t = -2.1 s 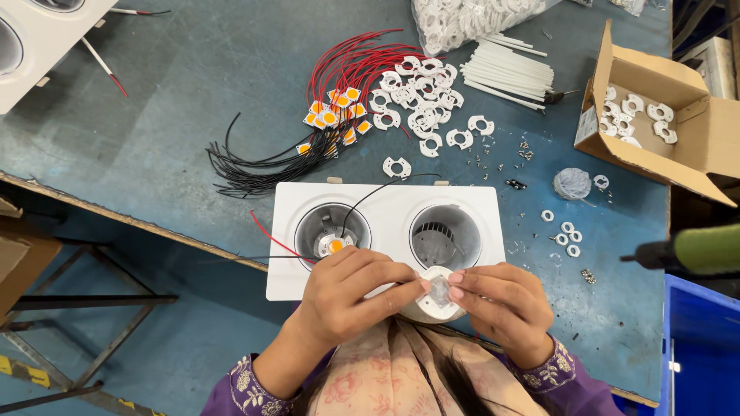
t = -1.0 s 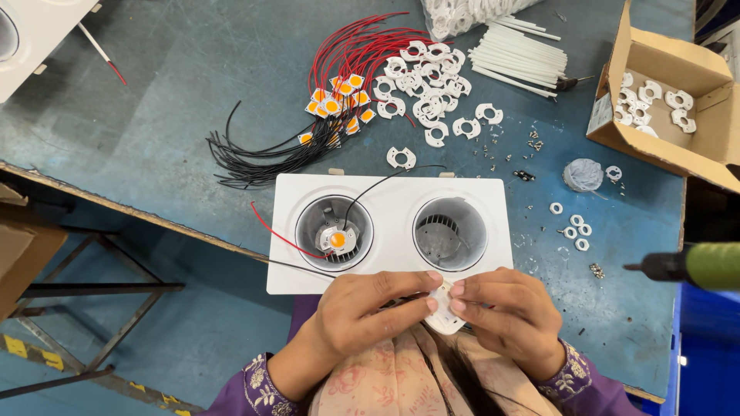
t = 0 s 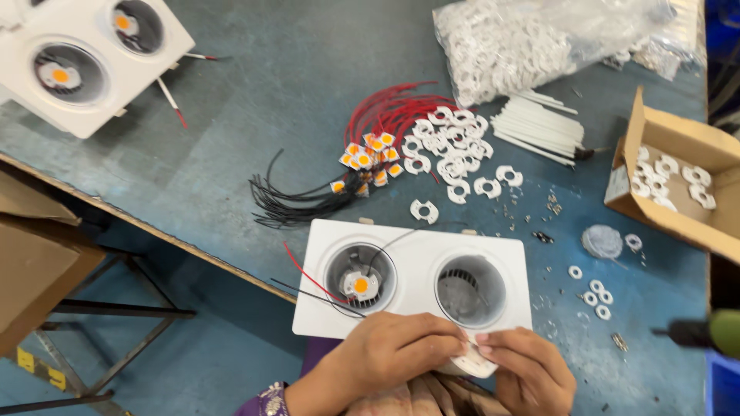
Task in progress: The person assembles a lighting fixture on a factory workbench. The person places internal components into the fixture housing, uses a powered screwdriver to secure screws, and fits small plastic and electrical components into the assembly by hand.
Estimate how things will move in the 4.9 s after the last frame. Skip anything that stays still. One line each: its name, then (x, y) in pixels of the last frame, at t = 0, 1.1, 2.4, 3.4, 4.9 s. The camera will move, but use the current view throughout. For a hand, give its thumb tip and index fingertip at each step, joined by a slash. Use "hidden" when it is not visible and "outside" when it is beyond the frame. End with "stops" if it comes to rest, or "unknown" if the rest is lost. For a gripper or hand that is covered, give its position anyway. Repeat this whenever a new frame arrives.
wired LED chip in white round holder: (474, 356) (488, 337) (462, 333) stops
thin white paste applicator stick: hidden hidden (608, 242) (624, 245) (629, 232)
left hand: (448, 357)/(458, 345) (468, 332)/(476, 318) (440, 335)/(447, 316) stops
right hand: (493, 340)/(490, 344) (653, 330)/(664, 330) (619, 244)/(616, 237) (647, 253)/(643, 249) (645, 246)/(646, 243)

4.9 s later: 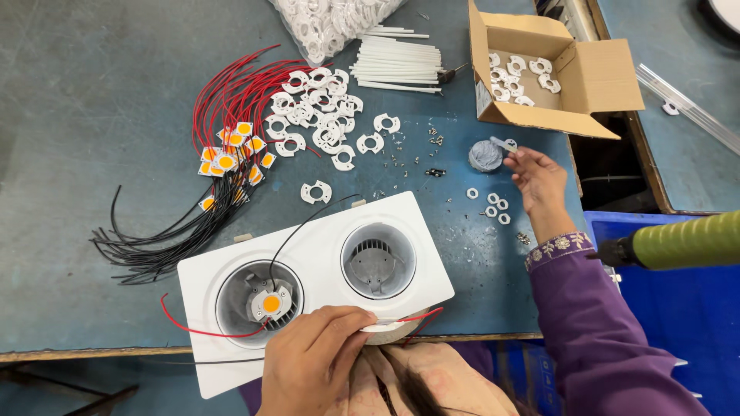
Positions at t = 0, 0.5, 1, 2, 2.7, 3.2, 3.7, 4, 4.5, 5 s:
wired LED chip in white round holder: (383, 326) (395, 321) (388, 321) (382, 348) (382, 356) (376, 360) (372, 362) (372, 360) (369, 355) (371, 363)
thin white paste applicator stick: (504, 146) (502, 157) (454, 186) (371, 358) (359, 398) outside outside outside outside outside
left hand: (366, 334)/(364, 318) (377, 328)/(376, 312) (371, 325)/(370, 309) (360, 357)/(352, 346) (357, 369)/(355, 351) (349, 371)/(349, 358) (343, 374)/(343, 361) (343, 371)/(346, 358) (344, 368)/(346, 355) (342, 376)/(342, 364)
right hand: (519, 154)/(520, 150) (522, 164)/(520, 161) (478, 189)/(476, 184) (454, 302)/(452, 291) (445, 313)/(448, 316) (444, 330)/(438, 329) (447, 321)/(450, 324) (432, 309)/(441, 315) (438, 317)/(442, 323) (434, 319)/(442, 320)

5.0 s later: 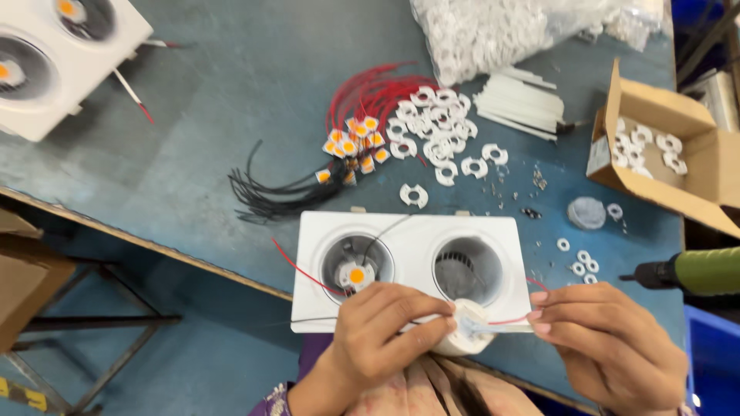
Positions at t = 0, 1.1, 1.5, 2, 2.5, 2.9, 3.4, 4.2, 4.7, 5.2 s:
wired LED chip in white round holder: (469, 325) (465, 317) (452, 293) (442, 294) (449, 290) (475, 303) (479, 308) (464, 272) (483, 278) (506, 339)
thin white paste applicator stick: (504, 328) (515, 277) (593, 203) (616, 216) (607, 235) stops
left hand: (437, 328)/(445, 315) (437, 322)/(443, 307) (431, 299)/(430, 288) (419, 300)/(424, 286) (427, 297)/(426, 284) (452, 305)/(454, 297) (461, 308)/(463, 297) (453, 284)/(442, 270) (465, 289)/(462, 271) (471, 342)/(484, 328)
right hand: (532, 312)/(546, 312) (542, 277)/(548, 276) (598, 226)/(596, 216) (615, 223)/(616, 221) (650, 251)/(659, 243) (512, 324)/(532, 312) (488, 312)/(501, 304) (479, 281)/(480, 273) (494, 278)/(505, 269) (519, 318)/(532, 328)

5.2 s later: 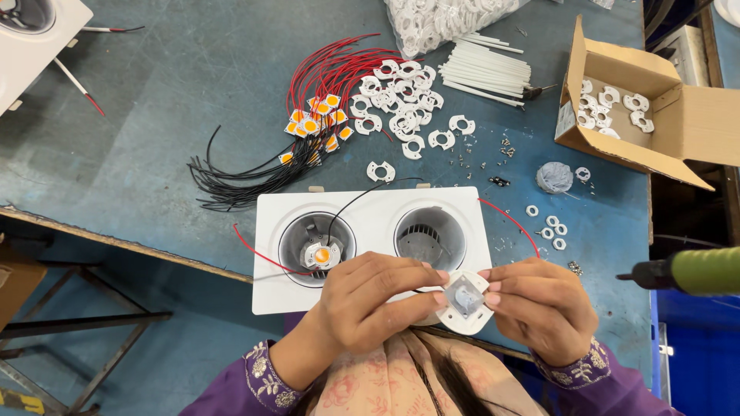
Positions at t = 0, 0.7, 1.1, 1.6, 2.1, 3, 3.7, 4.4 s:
wired LED chip in white round holder: (466, 302) (461, 300) (465, 298) (460, 295) (460, 295) (437, 224) (429, 250) hidden
left hand: (429, 307)/(438, 292) (439, 294)/(438, 295) (438, 298)/(440, 284) (428, 297)/(438, 282) (425, 297)/(439, 281) (422, 231)/(424, 221) (415, 244)/(412, 246) (415, 243)/(416, 246)
right hand: (484, 282)/(493, 290) (474, 292)/(487, 293) (482, 288)/(489, 294) (473, 293)/(486, 287) (471, 298)/(482, 286) (451, 226)/(452, 227) (440, 239)/(442, 237) (441, 240)/(437, 227)

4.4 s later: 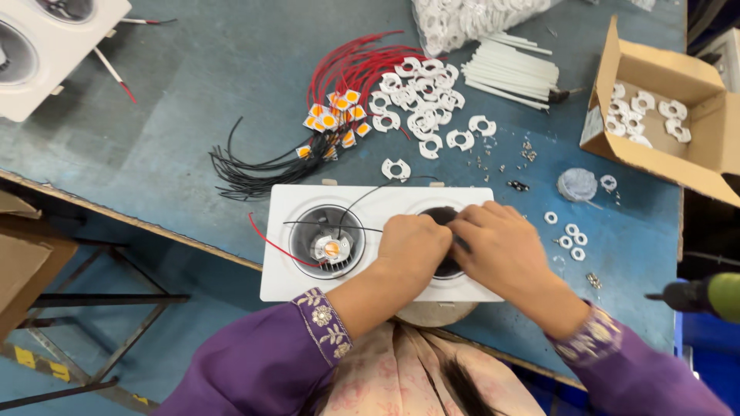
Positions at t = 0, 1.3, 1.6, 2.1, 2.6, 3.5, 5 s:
left hand: (432, 246)/(433, 250) (435, 250)/(435, 247) (428, 255)/(431, 252) (421, 257)/(427, 247) stops
right hand: (458, 246)/(455, 232) (451, 298)/(454, 263) (508, 235)/(498, 219) (480, 247)/(465, 233) (481, 254)/(465, 243) (481, 255)/(467, 243) (539, 222)/(541, 213)

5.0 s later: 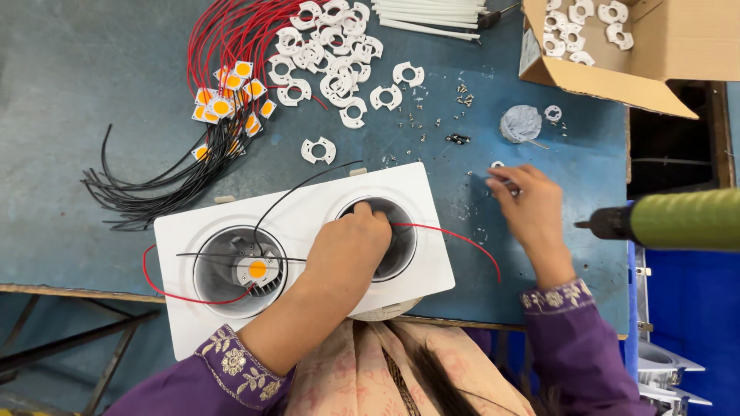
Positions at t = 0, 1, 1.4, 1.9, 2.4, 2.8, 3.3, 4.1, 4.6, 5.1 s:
green powered screwdriver: (673, 221) (673, 221) outside outside (738, 228) (699, 223) (628, 234) (647, 277) stops
small metal screw: (493, 179) (541, 215) (580, 237) (602, 244) (586, 234) (546, 229) (496, 232) (497, 262) (397, 231) hidden
left hand: (362, 246)/(368, 231) (363, 237)/(370, 224) (362, 235)/(369, 223) (363, 235)/(369, 223) (366, 233)/(372, 223) (365, 236)/(372, 223) (368, 235)/(373, 225) (369, 235)/(374, 227) (371, 231)/(372, 223) (378, 228)/(379, 221)
right hand: (489, 180)/(490, 169) (548, 220)/(547, 207) (588, 250)/(596, 237) (613, 254)/(617, 244) (592, 240)/(598, 227) (555, 235)/(557, 227) (505, 235)/(507, 219) (507, 257)/(502, 249) (410, 239)/(403, 228) (390, 234)/(381, 216)

